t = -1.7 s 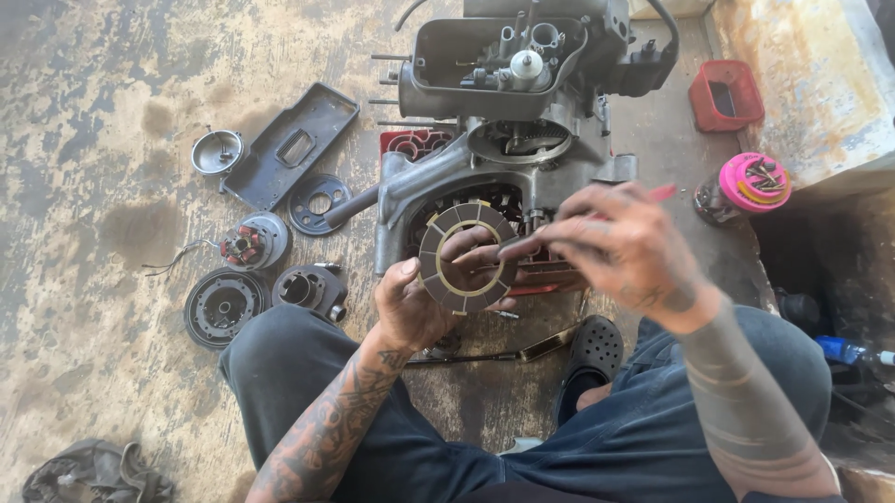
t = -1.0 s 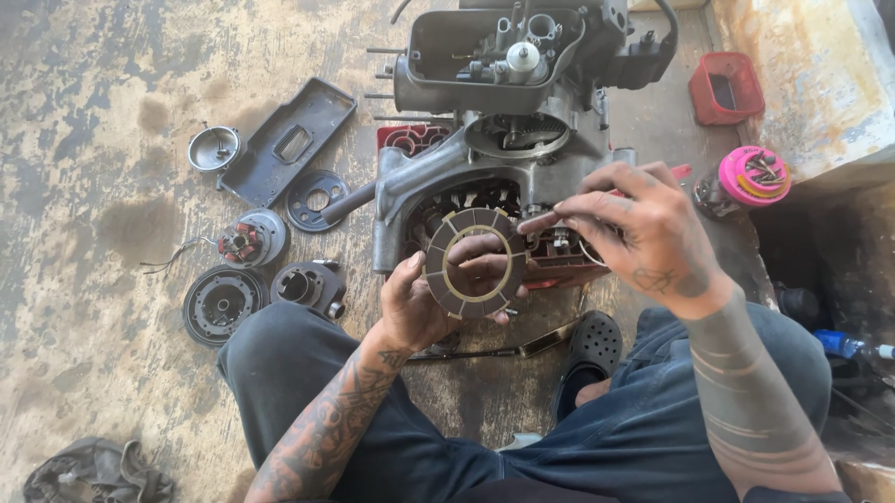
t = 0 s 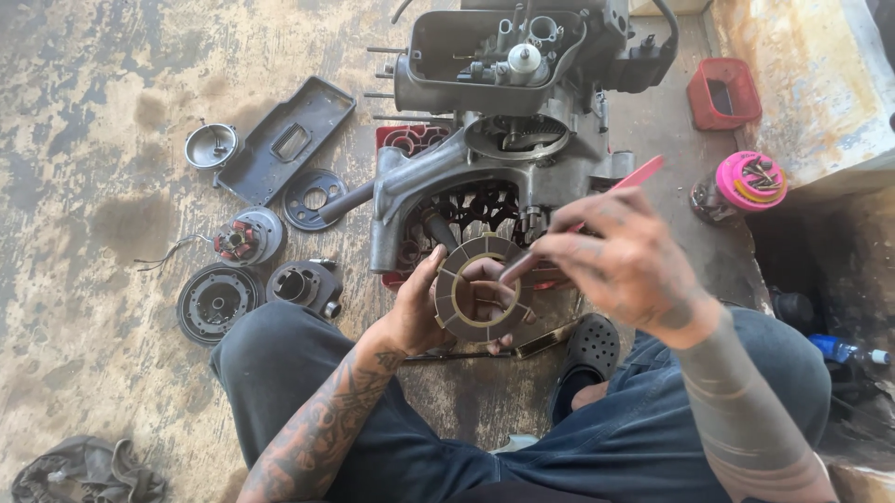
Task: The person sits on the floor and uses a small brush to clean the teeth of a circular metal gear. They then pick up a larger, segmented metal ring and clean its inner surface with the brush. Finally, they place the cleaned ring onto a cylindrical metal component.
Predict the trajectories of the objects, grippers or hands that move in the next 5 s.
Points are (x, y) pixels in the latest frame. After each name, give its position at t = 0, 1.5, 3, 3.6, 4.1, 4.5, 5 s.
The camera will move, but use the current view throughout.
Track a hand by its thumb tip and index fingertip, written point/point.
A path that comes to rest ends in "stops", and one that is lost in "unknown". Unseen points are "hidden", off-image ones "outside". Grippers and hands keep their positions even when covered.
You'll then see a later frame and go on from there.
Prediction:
pink-handled small brush: (582, 219) (586, 245) (574, 248) (530, 238) (519, 209) (521, 207) (503, 260)
segmented clutch friction ring: (482, 289) (486, 287) (506, 308) (467, 304) (472, 305) (471, 302) (446, 276)
left hand: (440, 248)/(509, 286) (440, 264)/(516, 262) (479, 292)/(525, 277) (425, 274)/(493, 278) (426, 267)/(507, 294) (433, 279)/(490, 278) (431, 302)/(439, 222)
right hand: (554, 244)/(542, 240) (555, 246)/(543, 230) (531, 255)/(523, 243) (492, 258)/(480, 246) (493, 243)/(482, 240) (496, 234)/(483, 228) (479, 259)/(462, 245)

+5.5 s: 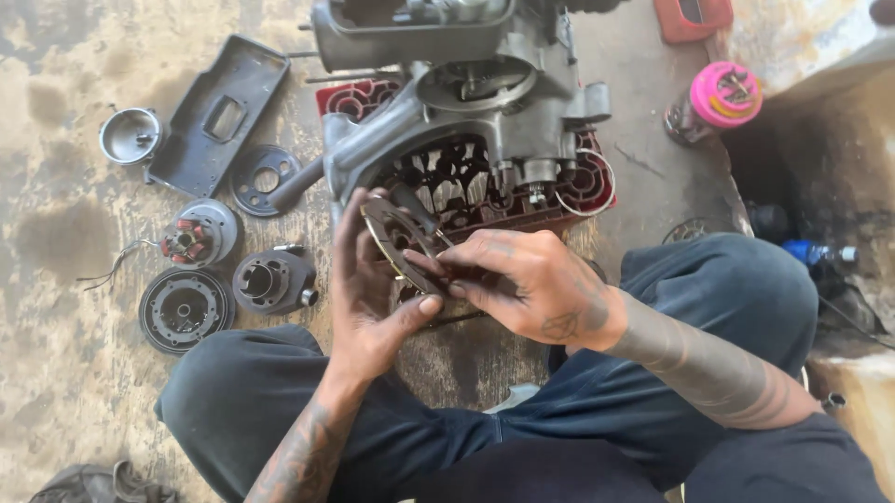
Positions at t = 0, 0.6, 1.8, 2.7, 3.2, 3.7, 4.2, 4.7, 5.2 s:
pink-handled small brush: (482, 277) (513, 285) (507, 286) (517, 253) (525, 252) (525, 256) (525, 247) (532, 246) (528, 260)
segmented clutch friction ring: (406, 247) (387, 250) (403, 257) (411, 267) (414, 273) (425, 274) (428, 276) (431, 281) (442, 289)
left hand: (444, 307)/(362, 192) (428, 299)/(321, 218) (369, 280)/(385, 201) (358, 275)/(423, 225) (361, 284)/(433, 232) (382, 281)/(432, 245) (383, 282)/(425, 252) (394, 304)/(432, 239) (415, 311)/(438, 235)
right hand: (452, 285)/(435, 266) (483, 296)/(469, 281) (472, 290)/(461, 278) (467, 271)/(450, 270) (468, 275)/(461, 267) (467, 280)/(461, 270) (468, 278)/(465, 262) (477, 266)/(472, 251) (468, 284)/(461, 273)

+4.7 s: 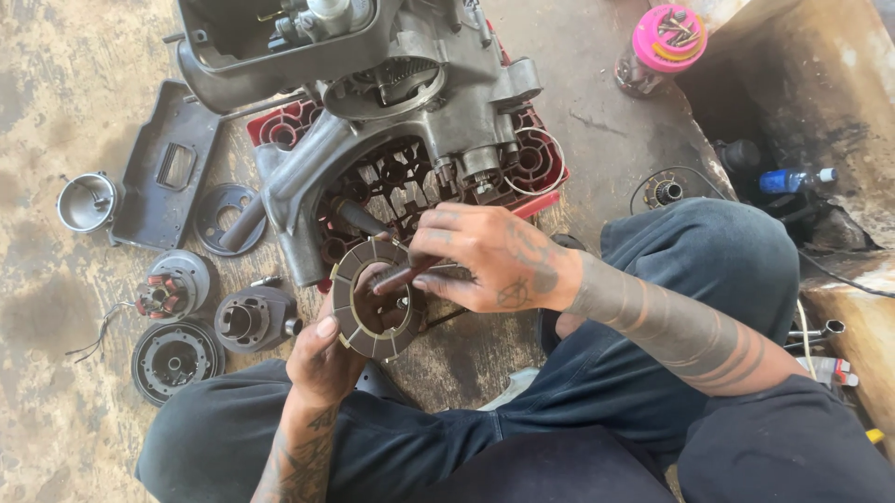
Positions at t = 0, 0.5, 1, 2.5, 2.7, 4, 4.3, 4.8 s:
pink-handled small brush: (466, 243) (469, 256) (482, 247) (475, 225) (470, 226) (495, 216) (488, 220) (477, 241)
segmented clutch friction ring: (376, 298) (392, 303) (373, 290) (343, 282) (341, 282) (359, 283) (363, 283) (366, 280)
left hand: (341, 329)/(370, 254) (362, 332)/(381, 248) (340, 327)/(366, 246) (299, 314)/(340, 228) (295, 315)/(335, 231) (312, 318)/(355, 240) (322, 315)/(363, 240) (318, 306)/(379, 249)
right hand: (413, 275)/(408, 261) (411, 294)/(406, 283) (413, 284)/(421, 268) (408, 265)/(426, 250) (402, 270)/(418, 256) (424, 262)/(439, 248) (426, 265)/(437, 250) (431, 283)/(431, 265)

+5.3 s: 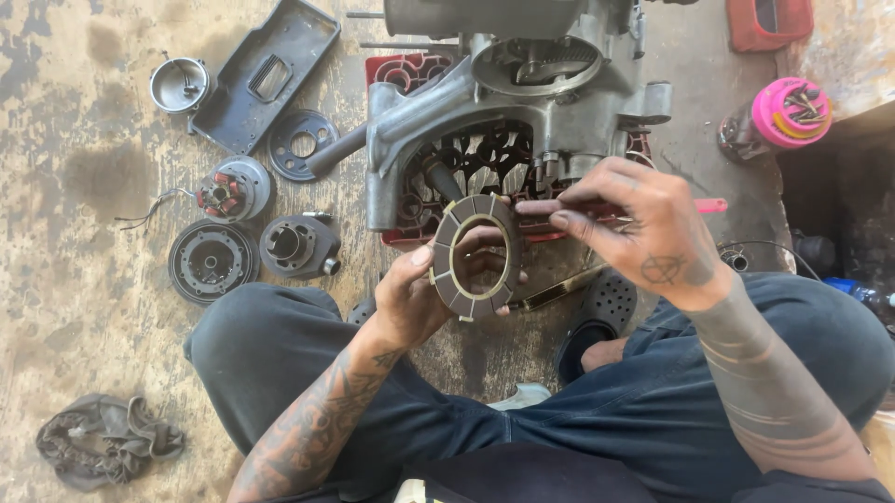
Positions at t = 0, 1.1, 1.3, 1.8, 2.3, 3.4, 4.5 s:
pink-handled small brush: (621, 207) (626, 230) (616, 253) (648, 233) (693, 213) (649, 273) (679, 294)
segmented clutch friction ring: (475, 257) (493, 261) (499, 262) (495, 263) (446, 210) (440, 296) (447, 287)
left hand: (430, 249)/(502, 230) (499, 319)/(501, 201) (500, 324)/(506, 207) (498, 321)/(501, 202) (422, 240)/(445, 170) (456, 327)/(450, 272) (459, 309)/(442, 249)
right hand: (552, 225)/(557, 209) (564, 248)/(560, 238) (554, 270)/(555, 261) (575, 249)/(573, 237) (620, 206)/(625, 200) (598, 271)/(604, 262) (620, 295)/(625, 285)

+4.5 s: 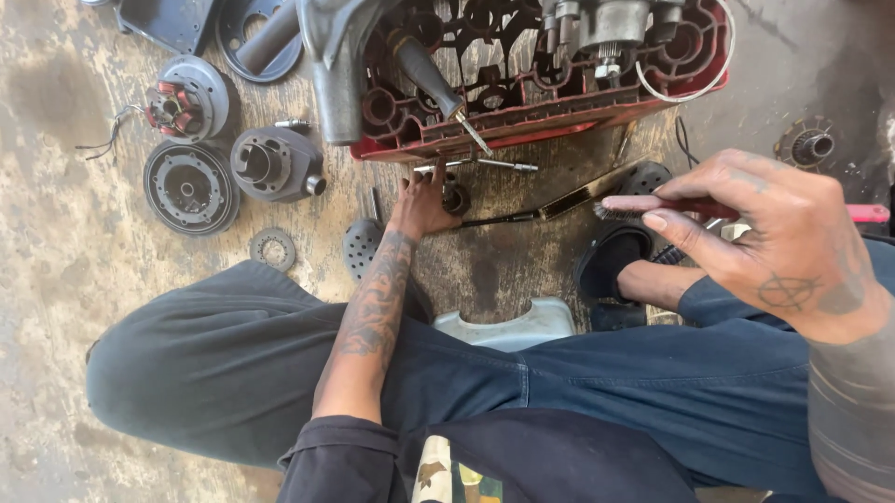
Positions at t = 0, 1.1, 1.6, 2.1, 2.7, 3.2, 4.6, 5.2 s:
left hand: (463, 221)/(439, 152) (477, 228)/(450, 166) (470, 222)/(445, 166) (468, 226)/(444, 167) (462, 225)/(439, 164) (459, 222)/(433, 162) (454, 235)/(442, 181) (454, 236)/(441, 183)

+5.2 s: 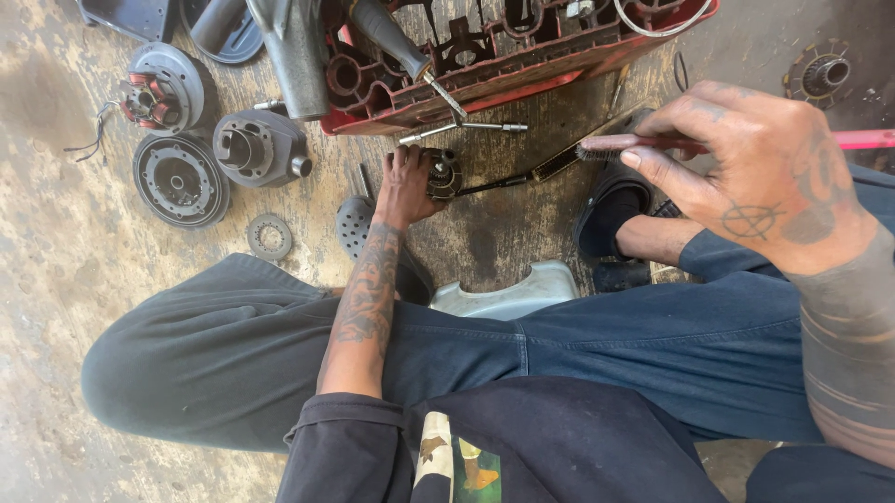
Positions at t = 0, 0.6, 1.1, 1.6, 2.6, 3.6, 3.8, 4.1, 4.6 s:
pink-handled small brush: (738, 142) (731, 138) (732, 138) (739, 135) (701, 130) (674, 132) stops
segmented clutch friction ring: (438, 175) (438, 169) (438, 167) (438, 172) (394, 178) (389, 179) (395, 178) (416, 181) (408, 183)
cylindrical metal clutch hub: (441, 173) (441, 173) (441, 173) (441, 173) (390, 182) (380, 184) (388, 182) (408, 187) (397, 188)
left hand: (447, 205)/(429, 152) (454, 204)/(420, 149) (459, 191)/(428, 146) (445, 167)/(438, 151) (402, 188)/(387, 167) (386, 197)/(379, 182) (396, 197)/(388, 179) (401, 198)/(409, 179) (405, 182)/(398, 172)
right hand: (634, 152)/(645, 134) (628, 150)/(639, 133) (627, 151)/(640, 135) (630, 149)/(644, 132) (600, 140)/(613, 125) (579, 145)/(594, 133) stops

